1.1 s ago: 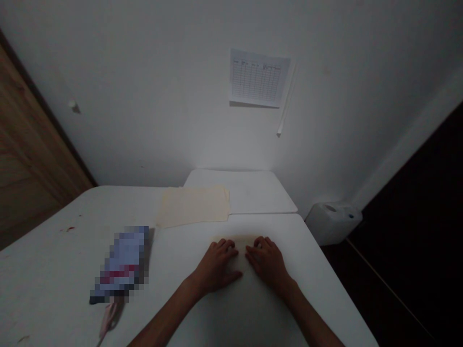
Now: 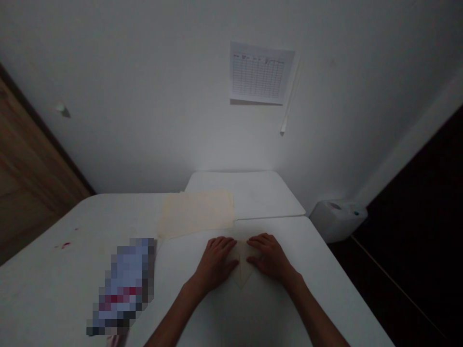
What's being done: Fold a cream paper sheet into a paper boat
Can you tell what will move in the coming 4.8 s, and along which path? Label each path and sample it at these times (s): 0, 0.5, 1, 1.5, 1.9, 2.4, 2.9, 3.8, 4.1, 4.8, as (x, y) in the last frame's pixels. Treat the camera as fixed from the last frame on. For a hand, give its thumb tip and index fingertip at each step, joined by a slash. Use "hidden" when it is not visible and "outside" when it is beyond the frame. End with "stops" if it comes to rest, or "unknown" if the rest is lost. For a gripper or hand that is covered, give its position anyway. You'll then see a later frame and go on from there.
left hand: (235, 262)/(239, 243) (235, 262)/(236, 251) (229, 256)/(232, 258) (219, 255)/(227, 257) (233, 269)/(232, 256) (239, 270)/(244, 260) (240, 268)/(244, 259) (230, 269)/(235, 259) (223, 269)/(228, 260) (214, 266)/(221, 255)
right hand: (250, 259)/(246, 242) (250, 259)/(249, 247) (257, 255)/(255, 254) (264, 253)/(258, 254) (264, 255)/(257, 256) (264, 258)/(258, 256) (267, 258)/(259, 254) (248, 263)/(239, 257) stops

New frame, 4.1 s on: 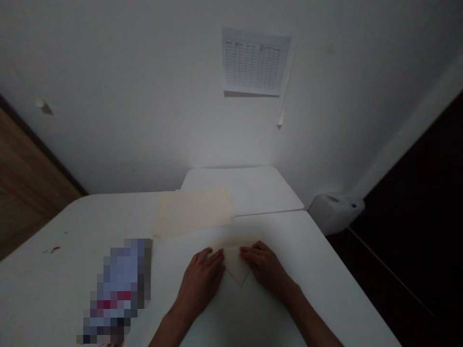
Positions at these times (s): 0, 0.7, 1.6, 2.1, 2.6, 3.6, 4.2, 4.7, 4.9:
left hand: (221, 267)/(226, 258) (212, 265)/(219, 253) (235, 270)/(241, 261) (235, 271)/(243, 262) (235, 271)/(244, 256) (233, 271)/(241, 259) stops
right hand: (247, 260)/(238, 255) (247, 260)/(238, 256) (249, 259)/(241, 256) (248, 260)/(241, 256) (249, 261)/(236, 253) (264, 260)/(260, 247) (252, 249)/(249, 250) (245, 253)/(238, 249) (246, 254)/(238, 249)

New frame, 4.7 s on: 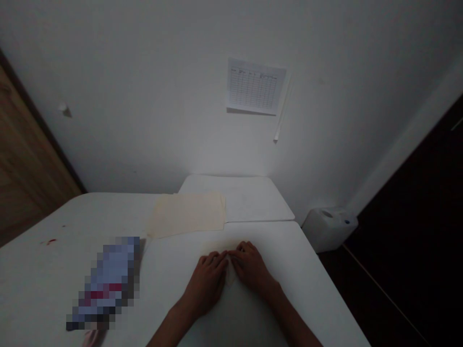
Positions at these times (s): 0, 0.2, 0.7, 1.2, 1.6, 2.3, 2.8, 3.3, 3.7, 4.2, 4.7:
folded cream paper sheet: (229, 261) (229, 261) (225, 261) (226, 260) (227, 261) (228, 261) (227, 258) (226, 260) (227, 262) (229, 247) (228, 264)
left hand: (222, 273)/(231, 264) (221, 273)/(230, 264) (206, 277)/(210, 259) (213, 278)/(220, 261) (212, 278)/(215, 260) (204, 276)/(206, 264) (210, 252)/(212, 238) (207, 257)/(212, 241) (208, 258)/(209, 257) (201, 259)/(213, 252) (204, 277)/(213, 274)
right hand: (234, 258)/(228, 253) (234, 259)/(228, 254) (234, 259)/(228, 254) (234, 259)/(228, 254) (240, 256)/(236, 254) (252, 255)/(251, 249) (243, 249)/(242, 232) (241, 257)/(238, 241) (241, 255)/(241, 250) (252, 249)/(245, 249) (252, 268)/(245, 269)

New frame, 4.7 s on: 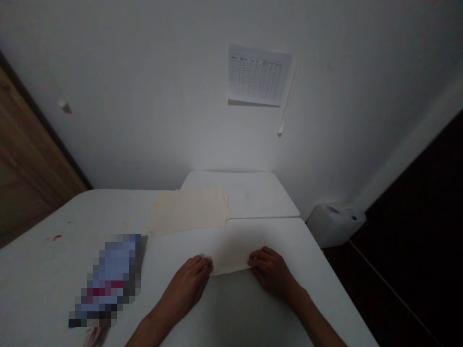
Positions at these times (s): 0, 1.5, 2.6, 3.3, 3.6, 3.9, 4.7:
folded cream paper sheet: (231, 262) (239, 253) (236, 256) (238, 256) (239, 256) (240, 255) (236, 254)
left hand: (206, 275)/(215, 272) (229, 257)/(228, 258) (229, 257)/(228, 257) (230, 258)/(228, 257) (230, 257)/(229, 256) stops
right hand: (255, 267)/(247, 267) (253, 255)/(253, 241) (245, 273)/(239, 269) (248, 276)/(238, 267) (256, 274)/(247, 264) (266, 269)/(260, 264) (245, 273)/(241, 271)

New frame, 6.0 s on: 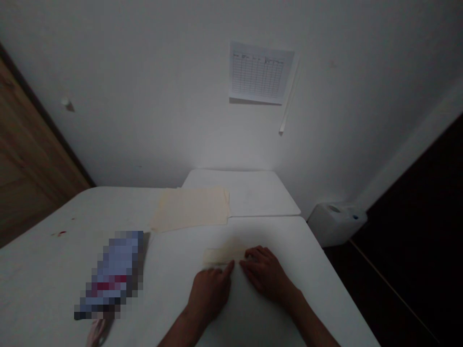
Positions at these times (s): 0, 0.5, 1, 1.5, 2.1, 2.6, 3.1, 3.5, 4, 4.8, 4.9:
left hand: (224, 279)/(233, 262) (201, 279)/(209, 266) (206, 281)/(216, 265) (219, 283)/(231, 262) (200, 278)/(206, 264) (224, 279)/(232, 257) (219, 264)/(222, 260) (220, 260)/(224, 249) (218, 259)/(227, 242) (207, 276)/(224, 269) (208, 275)/(224, 268)
right hand: (246, 270)/(240, 266) (247, 269)/(241, 267) (247, 270)/(240, 267) (255, 267)/(247, 262) (266, 264)/(259, 258) (242, 276)/(237, 254) (258, 263)/(256, 251) (250, 254)/(247, 239) (252, 247)/(249, 243) (252, 260)/(246, 259) (248, 264)/(240, 261)

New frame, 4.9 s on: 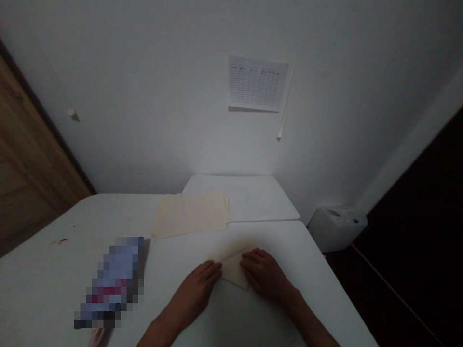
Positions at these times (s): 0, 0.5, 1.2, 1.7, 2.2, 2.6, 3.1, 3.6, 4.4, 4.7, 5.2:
folded cream paper sheet: (234, 266) (231, 265) (232, 258) (232, 256) (232, 254) (230, 253) (230, 254) (230, 254) (234, 262) (232, 270) (239, 259)
left hand: (208, 282)/(225, 274) (216, 282)/(225, 281) (217, 272)/(222, 274) (216, 271)/(220, 269) (215, 272)/(219, 275) (205, 296)/(219, 281) (205, 296)/(216, 279) (203, 296)/(213, 280) (199, 291)/(211, 280) (205, 283)/(215, 273) (238, 281)/(241, 270)
right hand: (248, 269)/(240, 267) (241, 268)/(238, 264) (236, 274)/(232, 277) (233, 279)/(226, 278) (231, 281)/(224, 280) (230, 282)/(224, 280) (230, 281)/(220, 278) (230, 282)/(220, 279) (258, 263)/(246, 259) (256, 268)/(247, 266) (264, 257)/(256, 242)

